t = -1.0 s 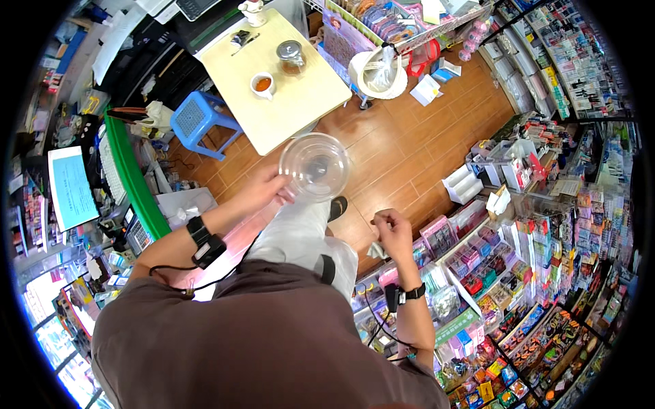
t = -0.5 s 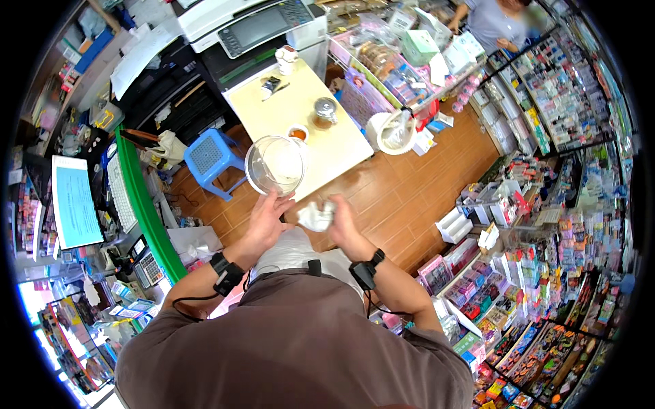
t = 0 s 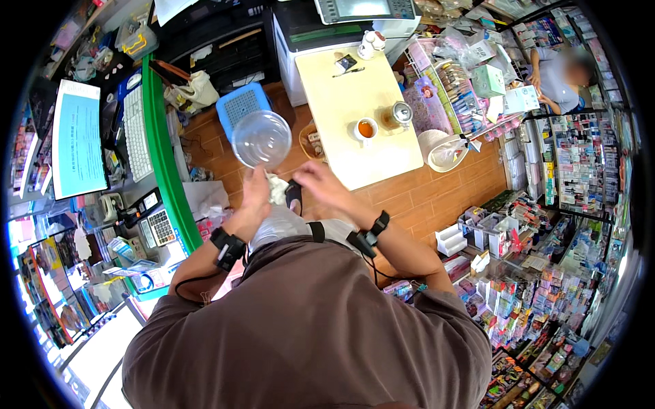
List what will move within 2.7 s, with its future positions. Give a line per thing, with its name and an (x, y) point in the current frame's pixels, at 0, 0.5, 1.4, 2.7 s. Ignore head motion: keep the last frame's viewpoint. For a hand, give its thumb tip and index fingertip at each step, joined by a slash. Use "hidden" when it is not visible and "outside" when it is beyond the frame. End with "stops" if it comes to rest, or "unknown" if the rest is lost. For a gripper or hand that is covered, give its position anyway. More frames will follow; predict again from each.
clear plastic bowl: (261, 140) (202, 148) (235, 122) (224, 142)
crumpled white tissue: (277, 189) (214, 196) (232, 175) (224, 193)
white cup of tea: (365, 130) (365, 130) (385, 139) (374, 145)
left hand: (262, 164)/(269, 165) (199, 169)/(211, 174) (224, 147)/(231, 151) (217, 162)/(223, 168)
right hand: (299, 178)/(301, 170) (364, 147)/(374, 148) (387, 155)/(385, 160) (372, 159)/(375, 162)

